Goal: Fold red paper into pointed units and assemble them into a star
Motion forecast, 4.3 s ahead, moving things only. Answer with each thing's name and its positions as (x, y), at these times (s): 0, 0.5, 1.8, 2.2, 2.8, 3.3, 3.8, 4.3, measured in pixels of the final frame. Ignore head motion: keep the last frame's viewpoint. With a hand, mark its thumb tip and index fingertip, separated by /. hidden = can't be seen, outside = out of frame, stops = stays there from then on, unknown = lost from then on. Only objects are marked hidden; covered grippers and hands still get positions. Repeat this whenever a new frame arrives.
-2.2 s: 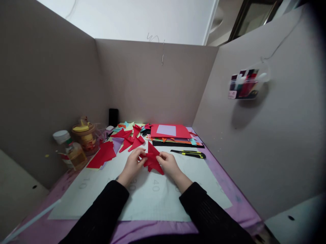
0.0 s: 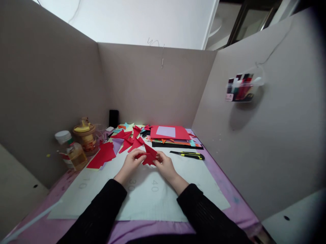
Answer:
red paper star assembly: (150, 155) (149, 158) (151, 161) (150, 166) (151, 167) (151, 164) (149, 163) (149, 161)
left hand: (146, 156)/(147, 155) (147, 156)/(146, 161) (146, 153)/(140, 156) (150, 158)/(142, 156) (143, 152)/(140, 150) (153, 160)/(149, 155) (151, 159)/(146, 152) (151, 159)/(146, 153)
right hand: (155, 161)/(153, 153) (153, 160)/(152, 159) (151, 160)/(151, 159) (151, 160)/(153, 162) (154, 160)/(153, 160) (153, 156)/(154, 156) (153, 156)/(152, 158) (152, 159)/(154, 162)

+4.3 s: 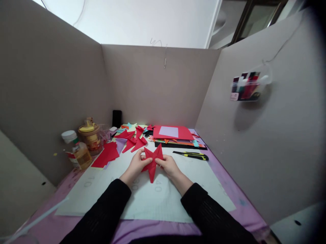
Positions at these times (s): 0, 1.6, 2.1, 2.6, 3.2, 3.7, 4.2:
red paper star assembly: (152, 161) (166, 149) (152, 164) (171, 144) (168, 146) stops
folded red paper unit: (128, 144) hidden (150, 144) (147, 153) (153, 154) stops
right hand: (155, 159)/(157, 162) (170, 149)/(171, 152) (155, 161)/(154, 163) (173, 147)/(171, 148) (171, 148)/(170, 150) (170, 148)/(169, 149) (170, 149)/(168, 147)

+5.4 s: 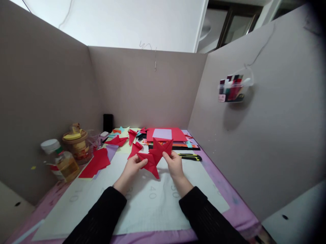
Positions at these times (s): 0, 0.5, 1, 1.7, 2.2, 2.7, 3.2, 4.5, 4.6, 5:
red paper star assembly: (160, 149) (156, 153) (154, 155) (153, 156) (152, 157) (151, 158) (156, 158) (156, 156) (156, 156) (154, 158)
folded red paper unit: (149, 163) (147, 162) (145, 161) (144, 159) (142, 157) (141, 156) hidden hidden hidden hidden
left hand: (149, 159)/(149, 157) (148, 159)/(146, 157) (147, 158)/(144, 160) (146, 156)/(142, 162) (146, 156)/(142, 161) (147, 155)/(143, 161) (148, 159)/(146, 158) (144, 157)/(140, 151) (144, 157)/(142, 153) (144, 159)/(144, 158)
right hand: (164, 152)/(162, 152) (158, 156)/(157, 156) (155, 158)/(154, 159) (154, 159)/(154, 160) (153, 160)/(153, 160) (151, 160)/(151, 155) (155, 159)/(157, 157) stops

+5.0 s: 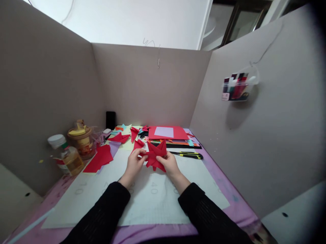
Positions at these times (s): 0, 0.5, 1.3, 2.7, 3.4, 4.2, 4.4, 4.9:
left hand: (146, 155)/(146, 154) (145, 155)/(147, 156) (144, 155)/(144, 156) (148, 155)/(149, 149) (150, 158)/(153, 158) (146, 154)/(147, 158) (145, 154)/(145, 160) (146, 155)/(147, 157)
right hand: (157, 157)/(157, 152) (158, 154)/(158, 150) (158, 154)/(158, 151) (157, 156)/(158, 150) (155, 159)/(155, 155) (156, 155)/(156, 155) (155, 156)/(156, 156) (153, 159)/(153, 158)

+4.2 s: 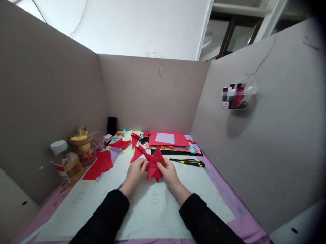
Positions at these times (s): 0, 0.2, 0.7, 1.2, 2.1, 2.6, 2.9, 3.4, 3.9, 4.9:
red paper star assembly: (154, 163) (154, 165) (155, 167) (153, 168) (155, 165) (153, 164) (153, 165) (152, 163) (153, 165) (170, 153)
left hand: (147, 161)/(148, 165) (146, 160)/(146, 167) (147, 161)/(148, 164) (147, 160)/(147, 165) (145, 156)/(142, 150) (151, 160)/(149, 161) (151, 161)/(149, 161) (152, 163)/(148, 160) (154, 165)/(148, 160) (123, 151)/(123, 153)
right hand: (157, 162)/(157, 162) (157, 163)/(157, 162) (155, 166)/(154, 165) (154, 166)/(154, 165) (156, 164)/(157, 159) (157, 163)/(157, 159) (155, 164)/(157, 161) (154, 163)/(157, 161) (153, 167)/(154, 158) (172, 155)/(174, 154)

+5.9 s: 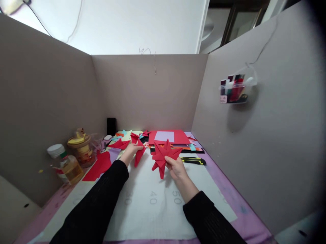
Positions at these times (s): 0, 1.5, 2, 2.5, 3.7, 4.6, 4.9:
red paper star assembly: (164, 155) (156, 155) (154, 158) (153, 159) (153, 160) (151, 162) (151, 163)
folded red paper unit: (140, 152) (145, 165) (142, 164) (141, 163) hidden hidden hidden
left hand: (139, 140)/(140, 141) (145, 160)/(144, 158) (146, 161)/(145, 159) (145, 161)/(145, 161) (143, 158)/(139, 157) stops
right hand: (165, 156)/(167, 153) (154, 157)/(157, 154) (153, 159)/(154, 155) (152, 160)/(154, 154) (152, 161)/(154, 154) (149, 164)/(151, 156) (149, 164)/(151, 157)

